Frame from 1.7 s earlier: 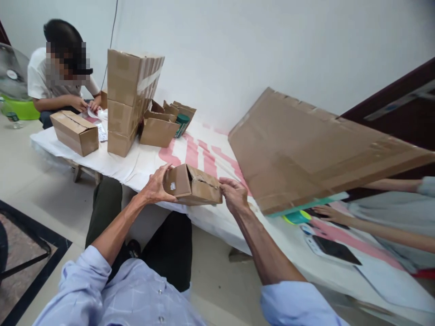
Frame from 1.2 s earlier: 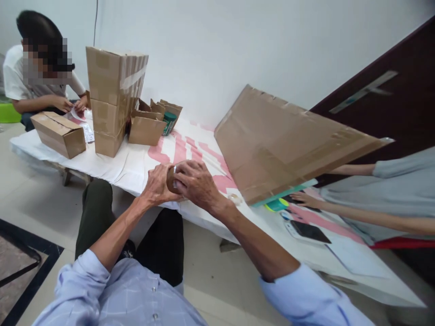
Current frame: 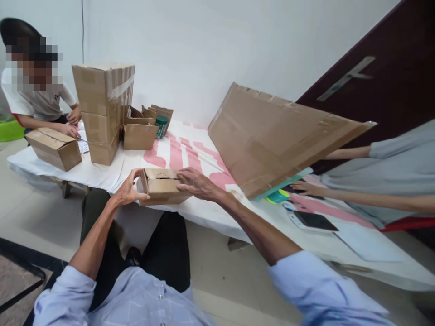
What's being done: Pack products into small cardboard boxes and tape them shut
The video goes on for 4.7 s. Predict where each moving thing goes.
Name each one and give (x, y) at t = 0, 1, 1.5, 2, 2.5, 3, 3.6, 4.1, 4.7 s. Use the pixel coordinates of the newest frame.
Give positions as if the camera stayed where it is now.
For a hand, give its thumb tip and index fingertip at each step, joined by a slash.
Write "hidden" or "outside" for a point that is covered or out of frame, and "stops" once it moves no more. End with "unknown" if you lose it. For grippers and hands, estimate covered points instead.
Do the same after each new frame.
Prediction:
small cardboard box: (162, 187) (167, 191) (170, 189) (162, 186) (161, 189) (163, 188) (165, 187) (165, 186) (161, 184)
green utility knife: hidden hidden (202, 191) (191, 177) (161, 174) (159, 169) (170, 171) (197, 172) hidden
left hand: (149, 197)/(145, 171) (153, 197)/(144, 180) (157, 193)/(154, 177) (149, 189)/(144, 176) (150, 192)/(144, 179) (149, 190)/(142, 177) (151, 188)/(145, 177) (148, 186)/(144, 172) (146, 188)/(142, 163)
right hand: (179, 185)/(176, 180) (167, 180)/(163, 179) (183, 164)/(179, 168) (198, 182)/(196, 183) (165, 176)/(162, 176) (161, 171)/(165, 170) (175, 170)/(177, 170) (201, 171)/(202, 173) (186, 178)/(184, 174)

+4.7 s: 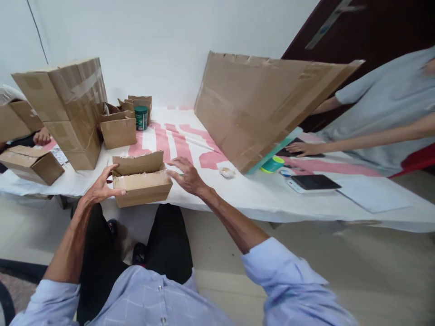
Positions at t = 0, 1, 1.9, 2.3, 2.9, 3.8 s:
yellow snack box: hidden (144, 191) (147, 186) (151, 172) (144, 162) (141, 150)
left hand: (125, 191)/(120, 166) (133, 209)/(123, 171) (134, 205)/(124, 170) (134, 195)/(125, 163) unknown
right hand: (167, 171)/(166, 168) (149, 191)/(148, 187) (154, 189)/(149, 183) (158, 167)/(152, 161) (156, 144)/(151, 142) (151, 141)/(146, 137)

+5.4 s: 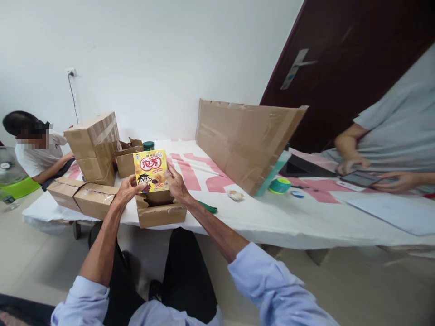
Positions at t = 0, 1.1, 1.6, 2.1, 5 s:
small cardboard box: (162, 210) (163, 203) (165, 203) (161, 193) (134, 167)
green utility knife: (208, 207) (208, 207) (208, 207) (208, 207) (205, 198)
yellow snack box: (152, 171) (133, 140) (142, 169) (137, 167) hidden
open cardboard box: (126, 162) (126, 162) (126, 162) (139, 155) hidden
left hand: (150, 185)/(146, 179) (134, 151)/(125, 142) (140, 172)/(135, 170) (129, 154)/(126, 155) (173, 183)/(169, 178)
right hand: (162, 168)/(157, 158) (168, 188)/(164, 180) (178, 186)/(177, 192) (176, 179)/(174, 184) (204, 211)/(201, 203)

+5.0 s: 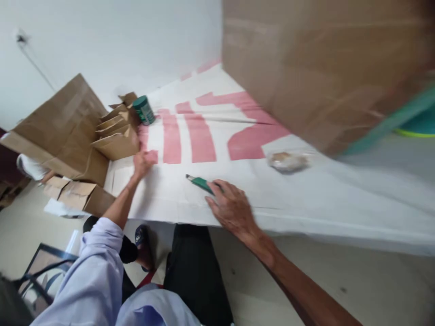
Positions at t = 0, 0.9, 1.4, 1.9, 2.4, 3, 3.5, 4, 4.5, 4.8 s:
small cardboard box: (87, 197) (87, 197) (87, 197) (87, 197) (90, 204) (132, 210) (139, 207) (143, 211) (135, 218) (138, 216)
green utility knife: (202, 184) (206, 190) (205, 185) (212, 190) (207, 188) (207, 187) (210, 188) (220, 192) (211, 188) (175, 179)
left hand: (162, 164)/(157, 158) (61, 234)/(62, 230) unknown
right hand: (208, 196)/(204, 185) (214, 197)/(210, 187) (215, 196)/(211, 184) (217, 197)/(214, 187) (214, 196)/(211, 186) (214, 197)/(210, 187) (218, 197)/(213, 187) (219, 198)/(214, 189) (218, 198)/(213, 189) (178, 190)/(182, 189)

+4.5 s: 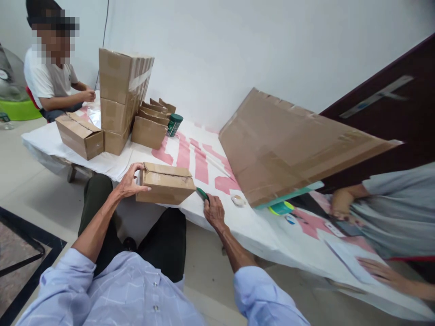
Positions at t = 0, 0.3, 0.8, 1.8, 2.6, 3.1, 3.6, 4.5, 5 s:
small cardboard box: (165, 184) (167, 184) (167, 185) (167, 185) (162, 180) (161, 178) (161, 176) (163, 180) (164, 179)
green utility knife: (203, 194) (207, 173) (178, 168) (170, 168) (221, 164) (215, 178) (210, 190) stops
strip of used clear tape: hidden hidden hidden hidden hidden hidden hidden (155, 195) (152, 182)
left hand: (150, 189)/(145, 171) (152, 189)/(150, 170) (152, 190)/(152, 167) (151, 191)/(152, 171) (147, 186)/(149, 163) (145, 185)/(150, 164) (142, 185)/(150, 155) (142, 184)/(148, 159) (155, 183)/(158, 178)
right hand: (207, 200)/(204, 195) (211, 179)/(206, 181) (181, 169)/(177, 171) (172, 167)/(174, 168) (220, 169)/(217, 168) (192, 170)/(187, 169) (180, 187)/(178, 186) (171, 189)/(168, 184) (162, 183)/(158, 185)

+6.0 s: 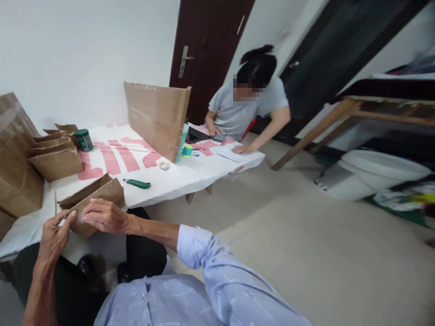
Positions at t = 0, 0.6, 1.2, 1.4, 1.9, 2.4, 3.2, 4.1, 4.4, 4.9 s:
small cardboard box: (94, 203) (106, 201) (111, 202) (104, 202) (91, 198) (88, 198) stops
strip of used clear tape: (79, 216) (106, 208) (106, 211) (131, 195) (153, 182) (173, 172) (186, 194) (183, 184) (167, 188) (148, 200)
crumpled ball of tape: (164, 166) (164, 166) (164, 166) (164, 166) (164, 166) (164, 166) (167, 165) (167, 185) (156, 195) (140, 212)
left hand: (80, 213)/(77, 217) (105, 215)/(97, 207) (99, 212)/(94, 216) (93, 212)/(87, 214) (77, 206)/(75, 207) unknown
right hand: (84, 220)/(84, 225) (114, 205)/(113, 209) (120, 204)/(118, 209) (138, 188)/(136, 194) (158, 172)/(158, 177) (175, 165)/(175, 170) (198, 187)/(195, 193) (191, 171)/(192, 176) (165, 178)/(169, 182) (141, 194)/(147, 198)

